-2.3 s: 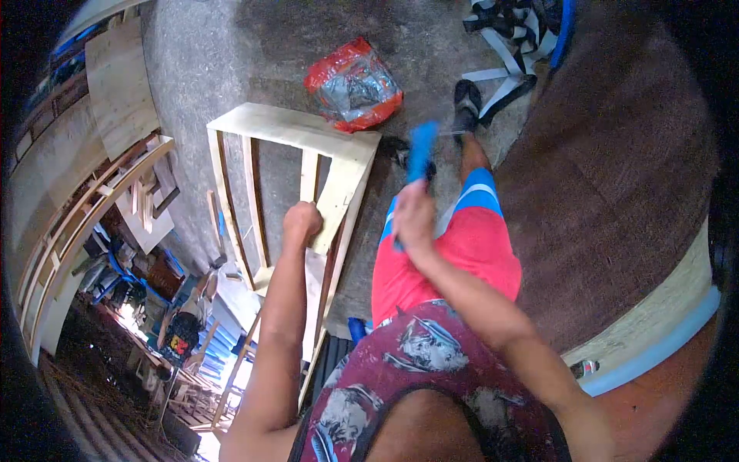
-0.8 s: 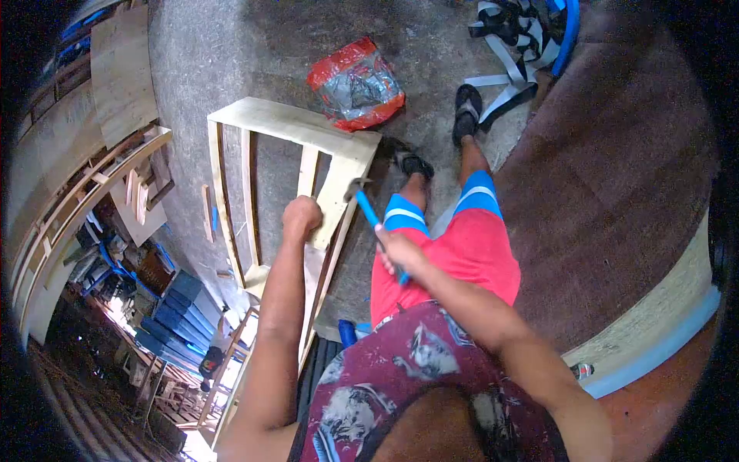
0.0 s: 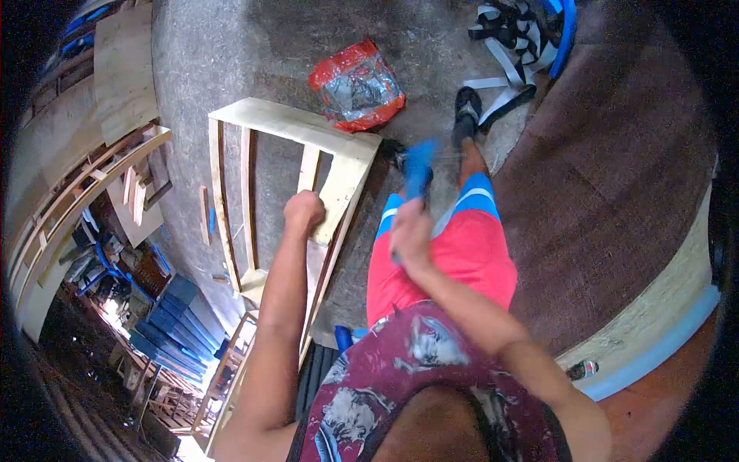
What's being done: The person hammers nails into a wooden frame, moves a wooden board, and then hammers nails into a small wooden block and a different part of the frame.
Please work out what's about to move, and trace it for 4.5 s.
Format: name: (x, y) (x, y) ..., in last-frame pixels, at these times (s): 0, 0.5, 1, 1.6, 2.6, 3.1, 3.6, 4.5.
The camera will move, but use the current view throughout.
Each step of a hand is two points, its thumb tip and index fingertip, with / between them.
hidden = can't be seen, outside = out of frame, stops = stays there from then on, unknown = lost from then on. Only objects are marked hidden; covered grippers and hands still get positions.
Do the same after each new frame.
blue-handled claw hammer: (415, 191) (378, 225) (373, 227) (424, 177) (419, 177) (401, 210) (378, 225) (402, 204)
left hand: (313, 204)/(310, 204) (314, 211)/(311, 208) (315, 214)/(314, 211) (315, 210)/(313, 210) (315, 205)/(310, 209) (310, 208)/(311, 211) (307, 208)/(310, 218) (299, 206)/(301, 220)
right hand: (412, 204)/(397, 225) (398, 219)/(397, 234) (373, 241)/(378, 265) (431, 189)/(413, 216) (408, 191)/(410, 196) (406, 216)/(392, 236) (382, 225)/(382, 250) (405, 199)/(396, 225)

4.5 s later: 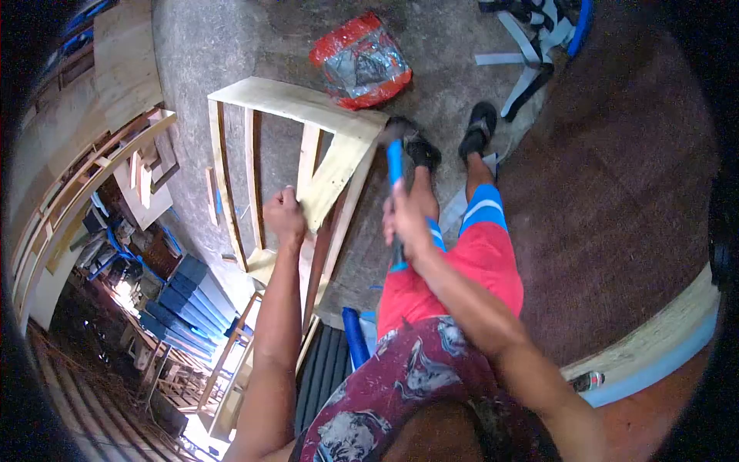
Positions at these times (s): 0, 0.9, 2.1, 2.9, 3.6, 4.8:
blue-handled claw hammer: (396, 187) (381, 201) (609, 206) hidden hidden outside
bunch of metal nails: hidden hidden hidden (289, 385) outside hidden
left hand: (284, 189)/(289, 203) (280, 187)/(287, 206) (277, 198)/(289, 194) (288, 394)/(286, 381) outside (253, 170)/(266, 163)
right hand: (399, 181)/(389, 211) (379, 200)/(379, 229) (577, 172)/(595, 195) (431, 200)/(459, 159) (499, 146)/(509, 126) outside

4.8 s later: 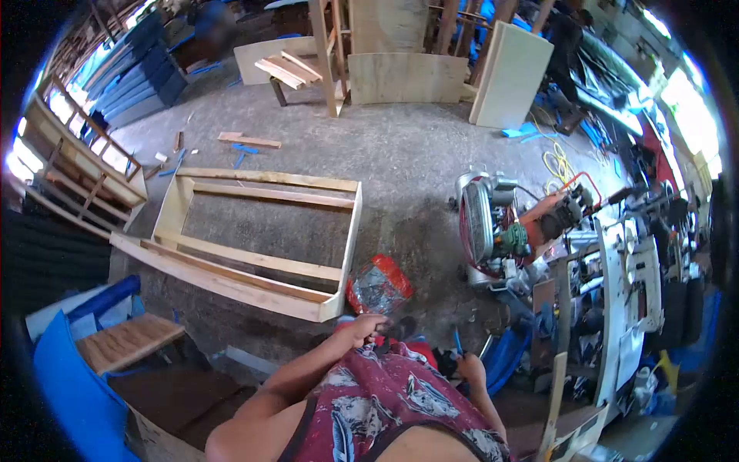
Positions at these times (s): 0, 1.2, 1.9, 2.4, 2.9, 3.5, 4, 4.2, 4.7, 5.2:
blue-handled claw hammer: (458, 349) (369, 119) (382, 146) (332, 136) (258, 60) (236, 48) (199, 67) (189, 70) (160, 108) (151, 134)
left hand: (384, 315)/(387, 321) (371, 113)/(372, 118) (370, 145)/(376, 146) (318, 139)/(325, 138) (257, 58)/(263, 59) (230, 48)/(236, 49) (171, 102)/(172, 100) (161, 107)/(163, 107) (156, 128)/(158, 129) (164, 153)/(163, 157)
right hand: (458, 357)/(463, 364) (428, 105)/(425, 106) (386, 49)/(383, 52) (307, 47)/(306, 52) (272, 49)/(275, 54) (228, 52)/(230, 53) (195, 70)/(196, 70) (186, 73)/(186, 74) (158, 111)/(158, 111) (150, 135)/(150, 135)

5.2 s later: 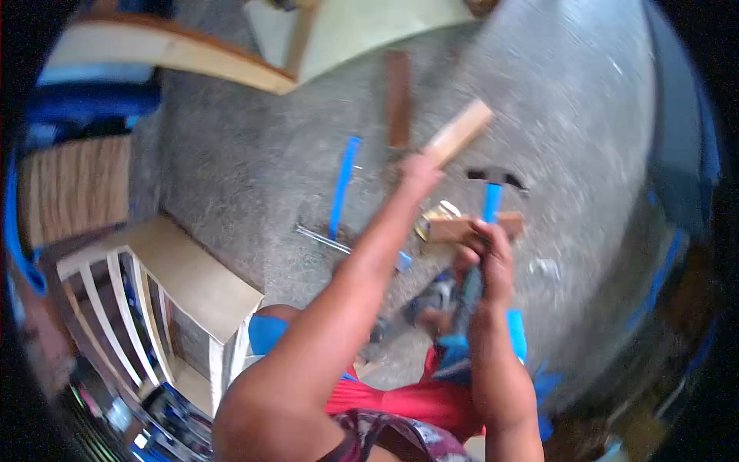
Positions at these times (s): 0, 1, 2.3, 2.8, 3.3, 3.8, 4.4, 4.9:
blue-handled claw hammer: (484, 243) (397, 221) (311, 290) (318, 409) (299, 410) (266, 405) (181, 384) (171, 317)
pale short wooden block: (455, 135) (251, 256) stops
dark brown flat wooden board: (398, 98) (397, 94) (271, 288) stops
reddish-brown thick wooden block: (464, 229) (464, 229) (433, 256) (434, 241) (427, 254) (209, 360) (210, 332) (224, 319)
left hand: (440, 176)/(428, 163) (405, 142)/(384, 135) (404, 267)/(402, 259) (391, 253)/(386, 241) (405, 265)/(401, 250) (218, 388)/(211, 374) (207, 334)/(213, 333) (225, 325)/(235, 326)
right hand: (484, 221)/(480, 232) (385, 209)/(383, 213) (291, 270)/(294, 281) (308, 400)/(308, 402) (296, 407)/(299, 405) (258, 399)/(265, 402) (183, 389)/(188, 384) (171, 319)/(175, 318)

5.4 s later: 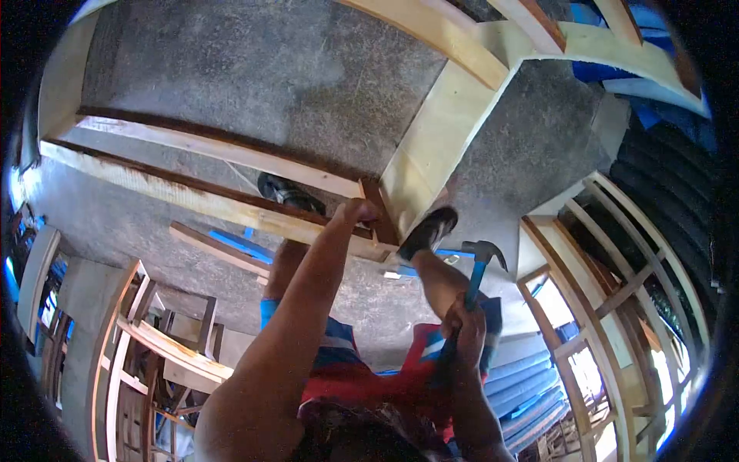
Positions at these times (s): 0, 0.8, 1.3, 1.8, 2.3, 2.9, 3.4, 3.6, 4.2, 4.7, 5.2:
blue-handled claw hammer: (469, 303) (433, 172) (423, 160) (420, 177) (412, 183) (398, 164) (385, 175) (387, 169) (389, 173) (386, 175) (409, 127)
left hand: (376, 207)/(374, 211) (366, 210)/(356, 204) (326, 138)/(326, 137) (331, 141)/(333, 137) (327, 139)/(323, 133) (372, 170)/(371, 168) (374, 172)/(371, 172) (370, 175)/(367, 175) (370, 173)/(370, 172) (369, 174)/(368, 172) (378, 215)/(381, 209)
right hand: (458, 297)/(455, 301) (419, 165)/(421, 175) (411, 156)/(413, 166) (407, 173)/(409, 177) (404, 186)/(400, 189) (393, 171)/(393, 184) (384, 180)/(383, 195) (387, 174)/(383, 190) (386, 177)/(384, 195) (390, 170)/(387, 190) (414, 136)/(401, 153)

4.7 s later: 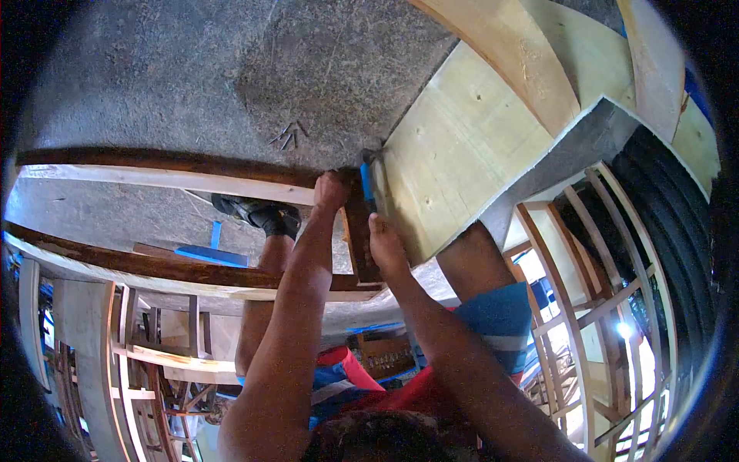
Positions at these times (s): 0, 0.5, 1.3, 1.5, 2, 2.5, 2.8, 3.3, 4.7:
blue-handled claw hammer: (372, 208) (412, 174) (402, 191) (402, 193) (382, 217) (383, 204) (375, 208) (391, 183) (381, 196)
left hand: (346, 181)/(345, 176) (361, 236)/(363, 225) (356, 225)/(359, 221) (370, 238)/(372, 232) (356, 225)/(358, 224) (359, 223)/(362, 223) stops
right hand: (377, 208)/(373, 223) (418, 191)/(397, 210) (404, 205)/(389, 223) (404, 203)/(389, 221) (384, 223)/(372, 241) (383, 215)/(372, 231) (378, 215)/(366, 236) (383, 209)/(378, 225) (380, 208)/(371, 231)

